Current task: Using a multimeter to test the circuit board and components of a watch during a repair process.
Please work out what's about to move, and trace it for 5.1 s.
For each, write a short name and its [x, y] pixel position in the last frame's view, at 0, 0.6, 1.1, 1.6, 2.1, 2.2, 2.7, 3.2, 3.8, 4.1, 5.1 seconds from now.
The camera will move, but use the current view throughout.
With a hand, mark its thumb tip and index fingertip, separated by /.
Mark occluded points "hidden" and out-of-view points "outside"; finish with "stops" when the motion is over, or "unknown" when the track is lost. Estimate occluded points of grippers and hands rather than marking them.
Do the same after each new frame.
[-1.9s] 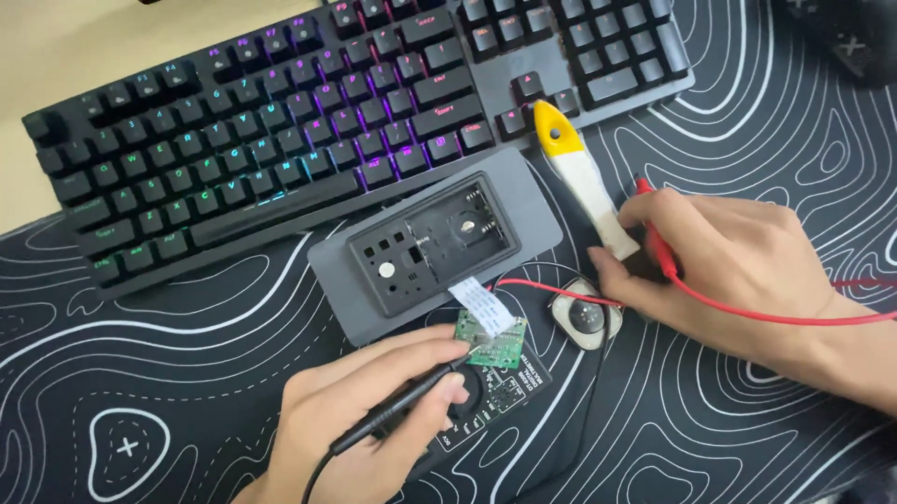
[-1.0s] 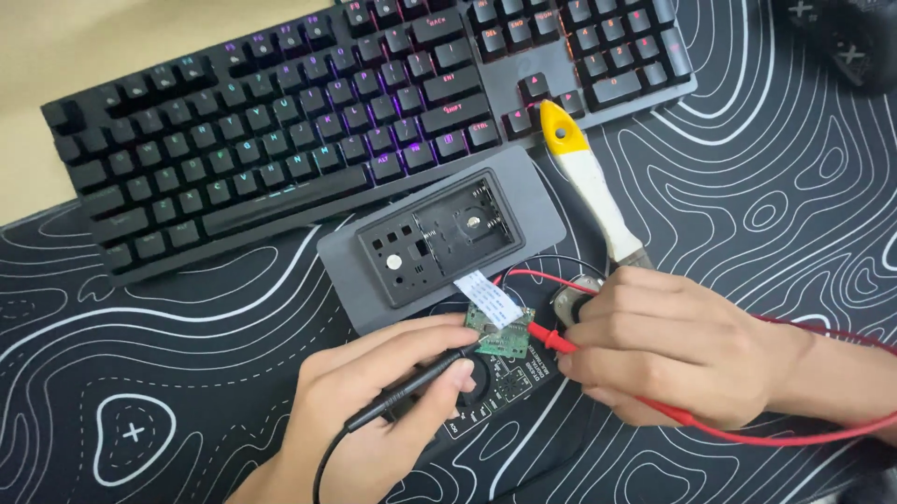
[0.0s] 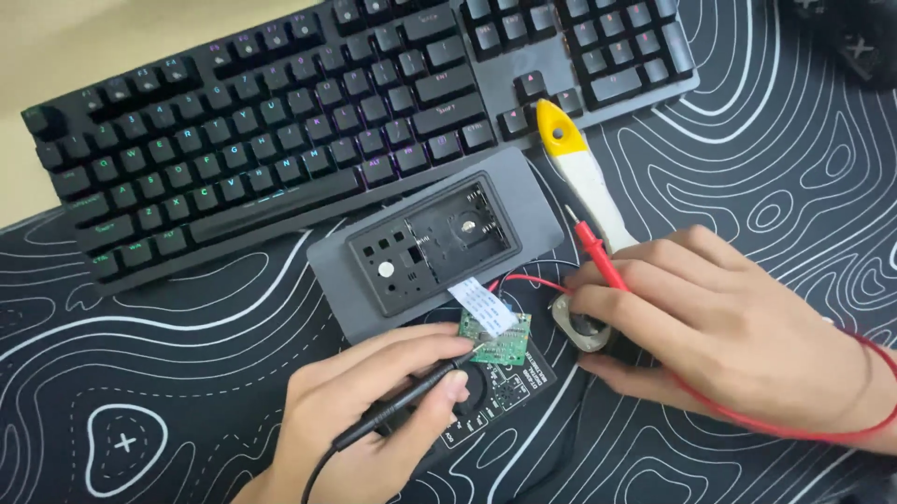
silver smartwatch body: [584, 319] [558, 334] [599, 376] [580, 379] [577, 340] [582, 334] [564, 239] [556, 231] [529, 215] [536, 212] [549, 208]
red multimeter probe: [614, 277] [607, 297] [634, 326] [637, 330] [644, 308] [651, 307] [644, 255] [642, 206] [609, 160] [616, 155] [646, 382]
right hand: [578, 353]/[579, 296] [562, 379]/[553, 302] [599, 428]/[572, 324] [598, 431]/[572, 334] [593, 383]/[576, 315] [598, 371]/[582, 313] [577, 267]/[574, 251] [566, 278]/[565, 220] [544, 261]/[536, 184] [548, 268]/[543, 179] [672, 421]/[627, 372]

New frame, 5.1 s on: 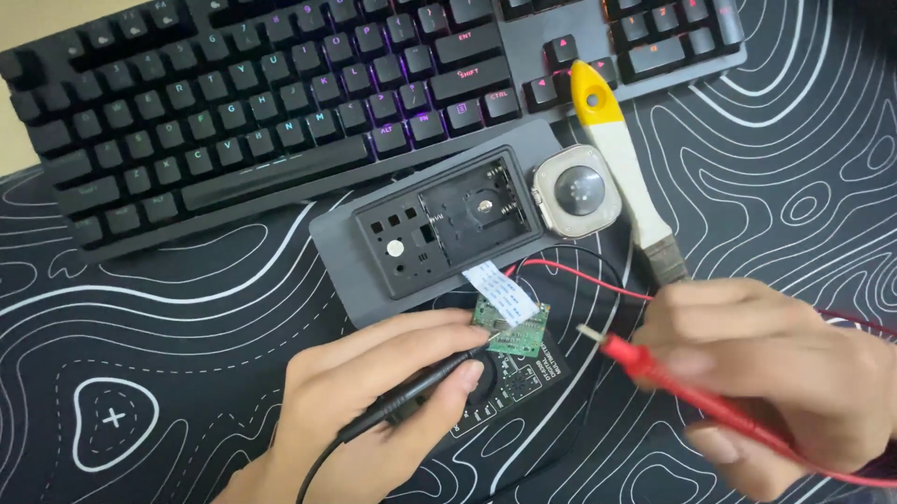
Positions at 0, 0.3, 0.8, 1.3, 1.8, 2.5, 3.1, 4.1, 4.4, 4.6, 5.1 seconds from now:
red multimeter probe: [676, 385] [611, 382] [592, 371] [603, 368] [626, 377] [628, 334] [629, 340] [626, 356] [622, 352] [623, 348] [643, 366]
black multimeter probe: [404, 395] [405, 398] [413, 406] [414, 407] [414, 403] [410, 404] [407, 384] [413, 409] [412, 402] [412, 402] [419, 440]
green circuit board with white ribbon cable: [512, 326] [513, 327] [511, 327] [514, 324] [515, 327] [512, 326] [515, 325] [520, 364] [520, 356] [519, 355] [534, 354]
left hand: [472, 364]/[483, 339] [472, 366]/[483, 341] [479, 367]/[492, 343] [481, 367]/[490, 342] [480, 364]/[495, 341] [477, 364]/[497, 341] [472, 363]/[494, 344] [486, 394]/[502, 370] [484, 384]/[499, 362] [484, 384]/[496, 362] [491, 415]/[500, 396]
right hand: [700, 426]/[657, 374] [606, 368]/[576, 365] [598, 383]/[554, 351] [610, 385]/[570, 347] [615, 391]/[575, 353] [604, 344]/[568, 316] [606, 350]/[572, 320] [605, 366]/[565, 348] [602, 364]/[568, 342] [603, 362]/[567, 341] [623, 379]/[581, 348]

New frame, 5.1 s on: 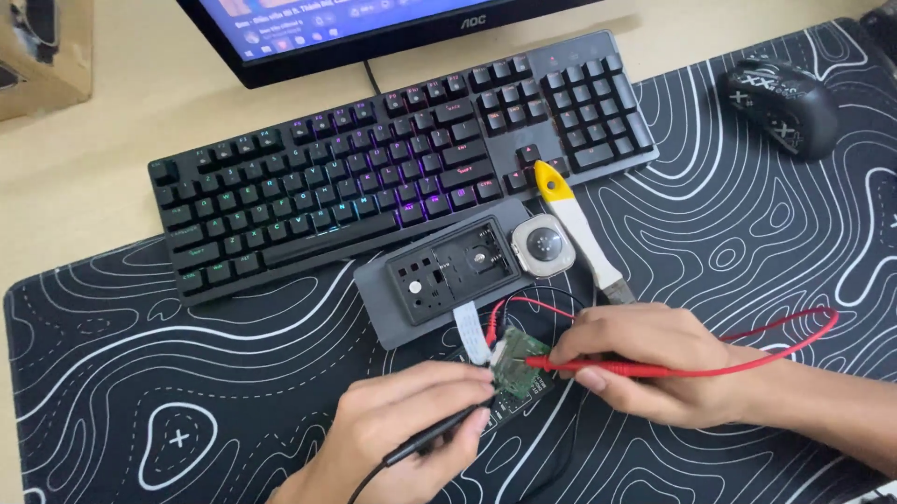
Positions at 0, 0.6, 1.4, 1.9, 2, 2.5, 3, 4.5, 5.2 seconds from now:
red multimeter probe: [598, 367] [552, 363] [559, 339] [554, 346] [555, 346] [585, 377] [573, 367] [570, 367] [580, 361]
black multimeter probe: [432, 433] [401, 427] [402, 418] [418, 449] [417, 449] [421, 437] stops
green circuit board with white ribbon cable: [519, 363] [500, 396] [501, 375] [500, 377] [500, 376] stops
left hand: [487, 412]/[494, 396] [459, 418]/[467, 410] [454, 412]/[465, 402] [477, 400]/[479, 389] [477, 401]/[479, 391] [472, 406]/[477, 386] stops
right hand: [583, 376]/[554, 359] [539, 416]/[531, 396] [541, 390]/[523, 367] [542, 389]/[517, 370] [540, 390]/[518, 370] [570, 388]/[538, 375] [553, 380]/[532, 363] [548, 378]/[529, 366] [559, 369]/[539, 356]

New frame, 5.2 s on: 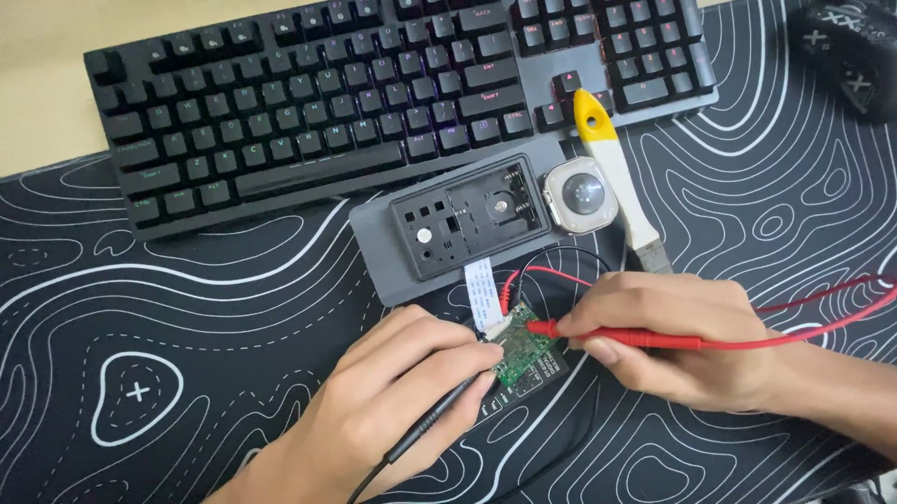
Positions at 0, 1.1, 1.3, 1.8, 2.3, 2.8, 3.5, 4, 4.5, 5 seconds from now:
black multimeter probe: [429, 417] [427, 446] [415, 465] [430, 459] [435, 459] [440, 450] [439, 448] [439, 444] [436, 446] hidden

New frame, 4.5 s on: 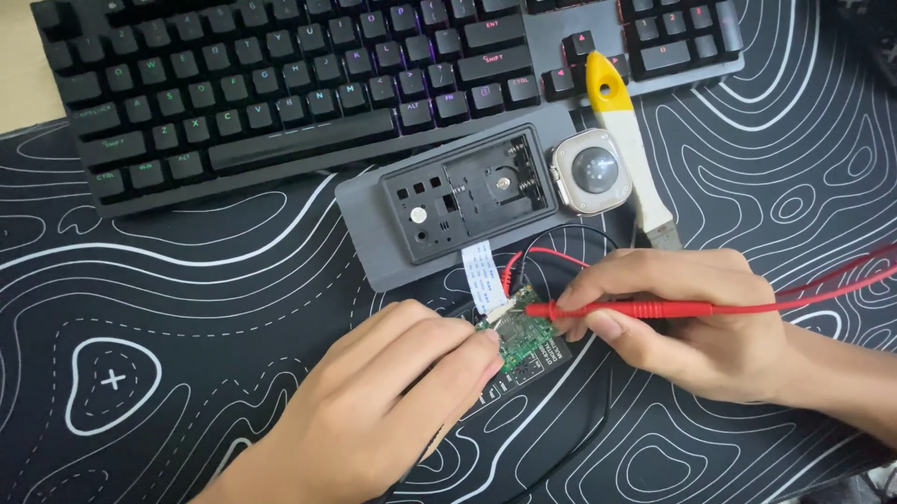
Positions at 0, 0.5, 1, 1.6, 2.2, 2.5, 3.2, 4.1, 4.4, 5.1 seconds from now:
red multimeter probe: [619, 309] [619, 309] [620, 311] [620, 311] [624, 316] [625, 315] [636, 293] stops
black multimeter probe: [430, 441] hidden hidden hidden [429, 457] [430, 450] [438, 441] [437, 414] [433, 415] [421, 411]
right hand: [592, 319]/[565, 303] [592, 321]/[564, 304] [593, 319]/[565, 299] [593, 321]/[565, 301] [597, 327]/[569, 300] [598, 323]/[575, 304] [608, 301]/[577, 288] stops

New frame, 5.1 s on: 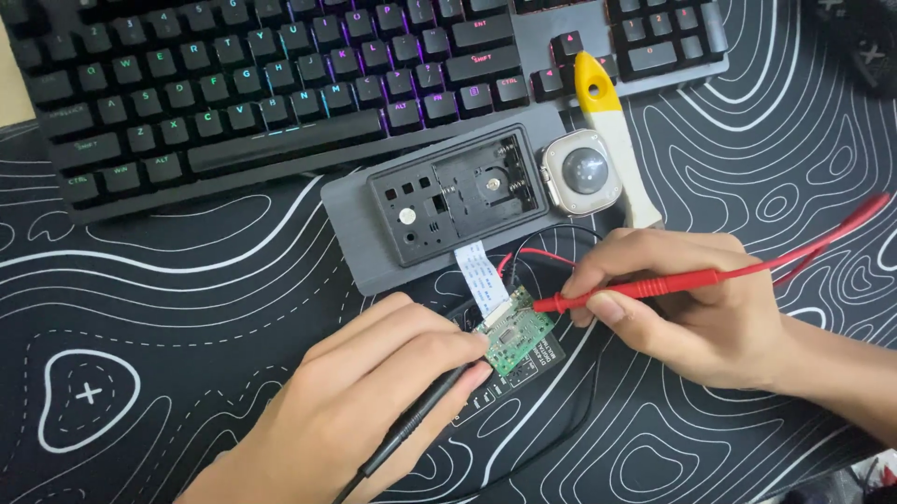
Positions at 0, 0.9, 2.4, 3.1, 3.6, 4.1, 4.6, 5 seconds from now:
red multimeter probe: [626, 291] [631, 290] [619, 317] stops
black multimeter probe: [413, 417] [424, 414] [423, 434] [424, 427] [409, 419] [408, 420] [401, 414] [418, 409]
green circuit board with white ribbon cable: [514, 332] [521, 326] [507, 325] [507, 321] [508, 322] [508, 316] stops
left hand: [479, 373]/[483, 356] [493, 366]/[494, 350] [484, 352]/[474, 346] [492, 353]/[483, 346] [475, 360]/[471, 346] [479, 358]/[477, 343] [474, 358]/[470, 342] [487, 351]/[481, 336]
right hand: [594, 300]/[568, 286] [597, 298]/[573, 286] [588, 325]/[565, 302] [588, 324]/[561, 304] [590, 325]/[562, 302] [590, 320]/[562, 298] stops

